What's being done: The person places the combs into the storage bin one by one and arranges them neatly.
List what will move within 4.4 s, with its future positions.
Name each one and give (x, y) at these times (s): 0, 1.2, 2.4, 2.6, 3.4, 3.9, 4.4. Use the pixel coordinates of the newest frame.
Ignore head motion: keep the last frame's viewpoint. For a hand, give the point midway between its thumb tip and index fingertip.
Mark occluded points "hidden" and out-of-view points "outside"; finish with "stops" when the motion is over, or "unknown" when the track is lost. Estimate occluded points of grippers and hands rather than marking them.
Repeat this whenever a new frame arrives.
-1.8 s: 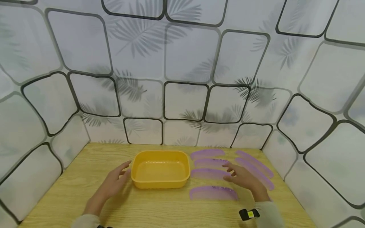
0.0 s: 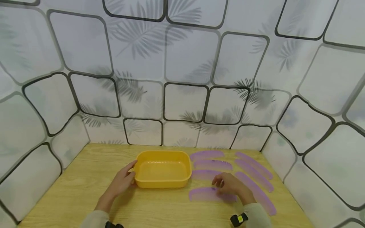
right hand: (214, 190) (215, 193) (214, 188) (215, 187) (214, 184) stops

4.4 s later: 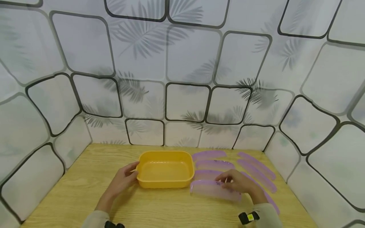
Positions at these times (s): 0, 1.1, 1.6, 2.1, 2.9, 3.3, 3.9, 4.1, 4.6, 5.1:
translucent purple comb: (216, 189) (213, 177) (209, 173) (204, 172) (193, 169) (191, 169) (188, 169) (187, 169) (182, 167) (177, 166)
right hand: (218, 183) (215, 171) (211, 168) (206, 167) (196, 165) (193, 164) (190, 164) (188, 164) (183, 163) (179, 161)

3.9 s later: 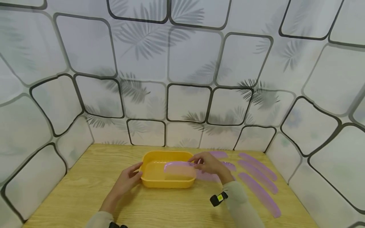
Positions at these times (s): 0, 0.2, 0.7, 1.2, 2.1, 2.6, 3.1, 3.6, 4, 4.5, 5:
translucent purple comb: (189, 169) (188, 169) (183, 168) (178, 166) (175, 167) (174, 168) (170, 168) (168, 172) (168, 173) (167, 175) (166, 176)
right hand: (191, 165) (189, 164) (184, 163) (180, 162) (176, 162) (175, 162) (171, 163) (170, 167) stops

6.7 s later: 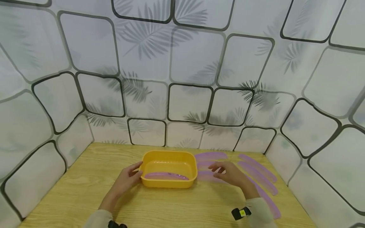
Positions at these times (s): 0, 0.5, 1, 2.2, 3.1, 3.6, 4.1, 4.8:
right hand: (211, 171) (223, 176) (233, 176) (251, 180) (257, 185) (257, 187) (254, 188) (256, 185)

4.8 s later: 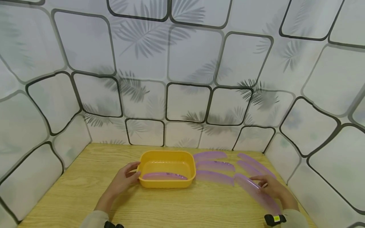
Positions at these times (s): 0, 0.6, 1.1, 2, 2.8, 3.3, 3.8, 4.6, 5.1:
translucent purple comb: (258, 193) (258, 190) (259, 189) (253, 185) (245, 180) (238, 174) (233, 171) (223, 167) (219, 166)
right hand: (255, 184) (253, 181) (255, 181) (250, 178) (240, 170) (234, 166) (230, 164) (220, 160) (216, 160)

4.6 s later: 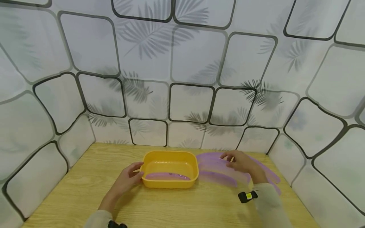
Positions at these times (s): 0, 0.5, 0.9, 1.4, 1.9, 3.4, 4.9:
translucent purple comb: (226, 168) (222, 166) (219, 166) (215, 165) (211, 165) (197, 163) (185, 162)
right hand: (223, 161) (219, 161) (215, 160) (211, 159) (207, 158) (193, 157) (180, 156)

